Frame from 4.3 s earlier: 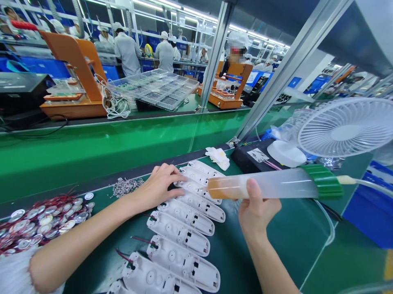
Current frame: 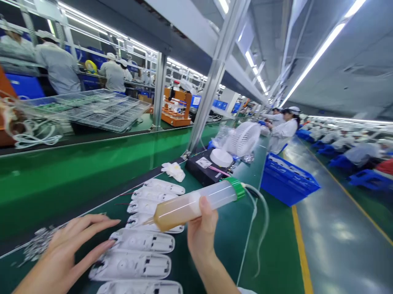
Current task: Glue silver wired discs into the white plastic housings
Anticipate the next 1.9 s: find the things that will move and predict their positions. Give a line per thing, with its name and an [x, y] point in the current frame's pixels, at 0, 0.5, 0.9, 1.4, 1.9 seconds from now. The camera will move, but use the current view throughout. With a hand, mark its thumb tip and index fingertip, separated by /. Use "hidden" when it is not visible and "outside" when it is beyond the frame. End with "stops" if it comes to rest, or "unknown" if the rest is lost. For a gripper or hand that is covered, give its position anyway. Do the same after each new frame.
glue syringe with green cap: [200, 203] [205, 209] [192, 213] stops
right hand: [208, 195]/[198, 199] [182, 211]/[187, 210] [165, 218]/[175, 213] [161, 219]/[172, 214] [163, 216]/[175, 213]

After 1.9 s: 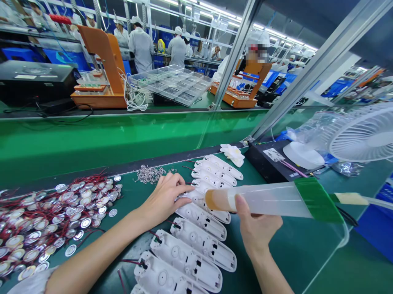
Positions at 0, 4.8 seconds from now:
glue syringe with green cap: [270, 200] [322, 222]
left hand: [188, 199]/[195, 189] [166, 243]/[175, 231]
right hand: [236, 190]/[242, 192] [353, 220]/[336, 215]

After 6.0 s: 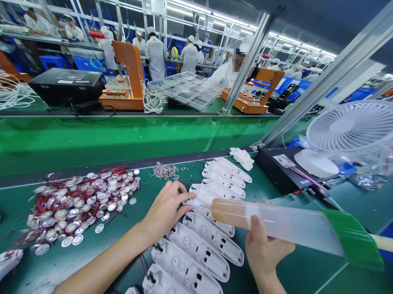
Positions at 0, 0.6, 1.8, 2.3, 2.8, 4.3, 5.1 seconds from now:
glue syringe with green cap: [289, 226] [279, 223] [279, 224] [284, 225] [297, 222] [311, 270] [313, 269]
left hand: [190, 203]/[196, 196] [190, 204]/[196, 196] [190, 203]/[196, 196] [189, 204]/[196, 196] [189, 204]/[197, 195] [193, 229]/[201, 216] [194, 228]/[202, 216]
right hand: [249, 212]/[254, 208] [241, 209]/[248, 205] [240, 209]/[246, 207] [244, 209]/[251, 208] [267, 209]/[268, 208] [257, 247]/[263, 235] [254, 240]/[266, 234]

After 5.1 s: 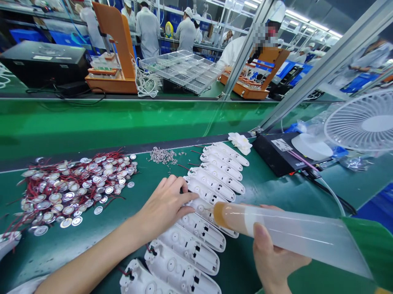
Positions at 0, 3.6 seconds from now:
glue syringe with green cap: [305, 237] [296, 233]
left hand: [192, 208]/[200, 196] [175, 220]/[184, 203]
right hand: [251, 215]/[262, 210] [294, 224]/[285, 218]

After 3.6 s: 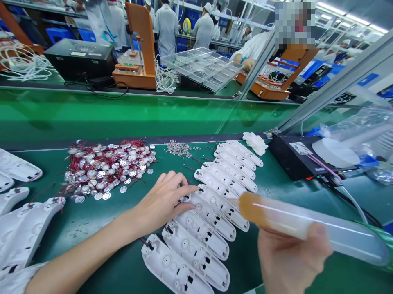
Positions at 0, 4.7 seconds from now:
glue syringe with green cap: [313, 228] [274, 291]
left hand: [190, 205]/[198, 192] [170, 243]/[182, 225]
right hand: [312, 219]/[301, 214] [237, 279]/[245, 246]

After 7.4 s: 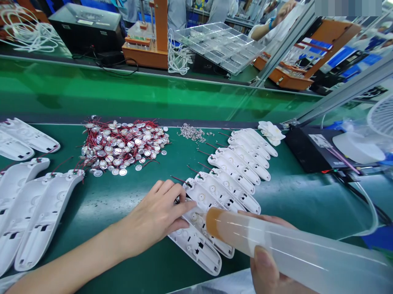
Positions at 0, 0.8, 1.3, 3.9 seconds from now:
glue syringe with green cap: [296, 254] [296, 257] [316, 252] hidden
left hand: [186, 217]/[197, 204] [187, 219]/[197, 205] [185, 218]/[197, 205] [174, 234]/[182, 213]
right hand: [259, 243]/[259, 218] [257, 246]/[263, 218] [302, 246]/[286, 220] unknown

